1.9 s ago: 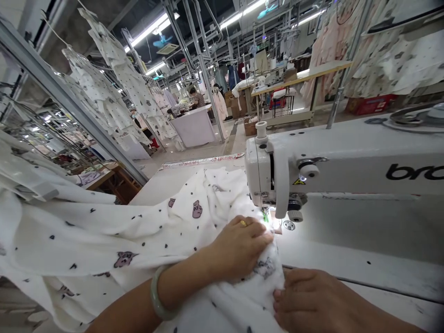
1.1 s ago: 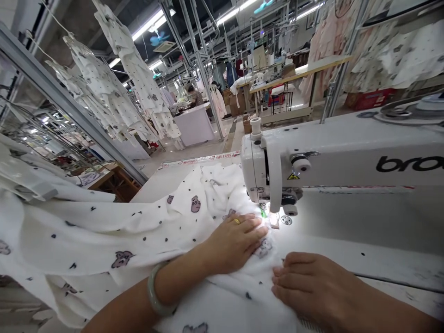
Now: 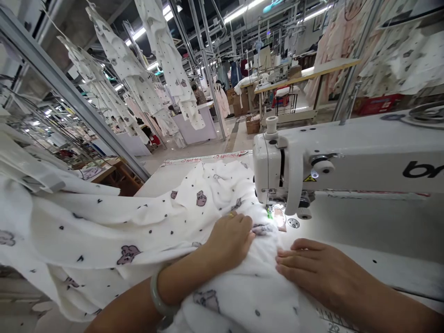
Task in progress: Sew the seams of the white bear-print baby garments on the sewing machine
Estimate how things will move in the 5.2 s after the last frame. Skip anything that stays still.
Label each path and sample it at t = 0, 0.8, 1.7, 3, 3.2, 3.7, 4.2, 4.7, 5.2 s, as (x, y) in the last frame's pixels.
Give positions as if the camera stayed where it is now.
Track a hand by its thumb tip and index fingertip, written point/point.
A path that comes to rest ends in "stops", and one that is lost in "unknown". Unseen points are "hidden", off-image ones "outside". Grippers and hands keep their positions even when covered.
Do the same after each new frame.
large white bear-print garment: (194, 222) (194, 211) (192, 213) (196, 219) (197, 218) (196, 219) (197, 219) (195, 212) (196, 210)
left hand: (249, 231)/(247, 231) (254, 213)/(264, 216) (256, 235)/(260, 239) (261, 247)/(268, 240) (264, 248)/(268, 247) (261, 249)/(277, 241) (265, 255)/(278, 244) (262, 234)/(271, 228) (266, 222)/(264, 231)
right hand: (292, 267)/(274, 272) (279, 237)/(272, 247) (278, 236)/(268, 237) (290, 258)/(293, 267) (292, 257)/(293, 267) (291, 255)/(296, 266) (294, 248)/(291, 253) (288, 240)/(276, 234) (291, 230)/(283, 231)

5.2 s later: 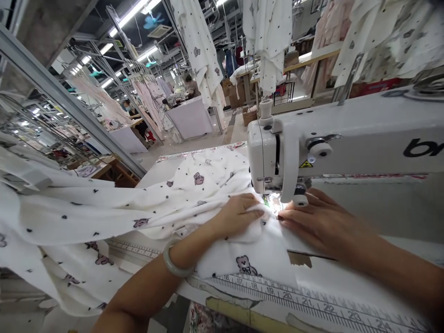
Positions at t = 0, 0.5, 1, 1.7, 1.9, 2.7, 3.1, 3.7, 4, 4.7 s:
left hand: (263, 211)/(262, 220) (262, 223)/(267, 216) (264, 232)/(267, 215) (255, 236)/(254, 232) (240, 226)/(249, 228) (268, 245)/(270, 243) (264, 228)/(266, 225) (266, 230)/(261, 234) (263, 227)/(264, 228) (266, 229)/(266, 230)
right hand: (289, 219)/(280, 220) (285, 225)/(271, 212) (285, 259)/(264, 248) (287, 277)/(272, 279) unknown

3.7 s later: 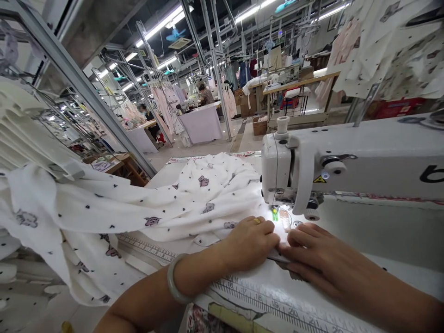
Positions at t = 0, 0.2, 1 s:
right hand: (284, 262)/(281, 260) (287, 261)/(281, 257) (292, 261)/(289, 264)

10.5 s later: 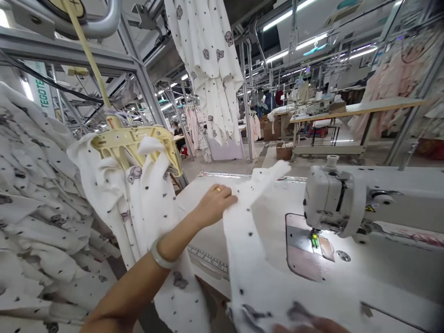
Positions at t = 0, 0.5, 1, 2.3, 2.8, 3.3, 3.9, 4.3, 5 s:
white bear-print ruffled bodice piece: (250, 254) (243, 272) (259, 285) (240, 272) (241, 279) (242, 276) (240, 275) (240, 277) (254, 260)
left hand: (226, 201)/(232, 205) (278, 208)/(283, 208) (294, 263)/(307, 256) (301, 249)/(316, 255) (307, 257)/(321, 265) (306, 253)/(320, 262) (302, 243)/(315, 248) (292, 237)/(313, 244) (285, 218)/(290, 211)

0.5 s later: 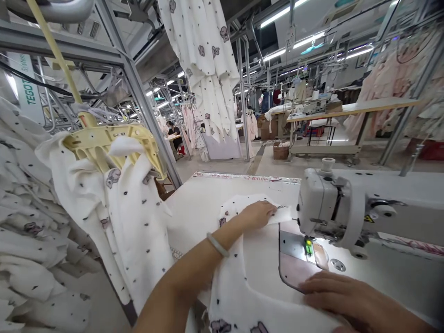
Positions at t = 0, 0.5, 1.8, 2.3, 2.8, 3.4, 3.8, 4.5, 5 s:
white bear-print ruffled bodice piece: (232, 282) (248, 299) (228, 285) (228, 292) (229, 289) (228, 288) (228, 289) (244, 270) (243, 259)
left hand: (271, 213)/(276, 213) (285, 275)/(300, 266) (293, 258)/(309, 265) (299, 267)/(314, 277) (298, 263)/(313, 273) (295, 251)/(308, 256) (285, 244)/(306, 252) (278, 223)/(284, 216) (301, 285)/(306, 274)

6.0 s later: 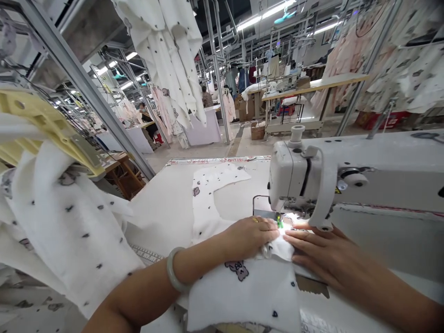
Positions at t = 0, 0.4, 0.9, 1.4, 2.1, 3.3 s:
white bear-print ruffled bodice piece: (228, 263) (227, 258) (228, 258) (229, 259) (233, 245) (214, 253)
left hand: (271, 241)/(281, 237) (270, 237)/(279, 234) (266, 237)/(281, 240) (268, 238)/(278, 237) (264, 227)/(279, 230) outside
right hand: (294, 256)/(278, 236) (296, 253)/(281, 234) (299, 238)/(286, 232) (298, 247)/(280, 240) (292, 256)/(282, 240) (282, 287)/(266, 261)

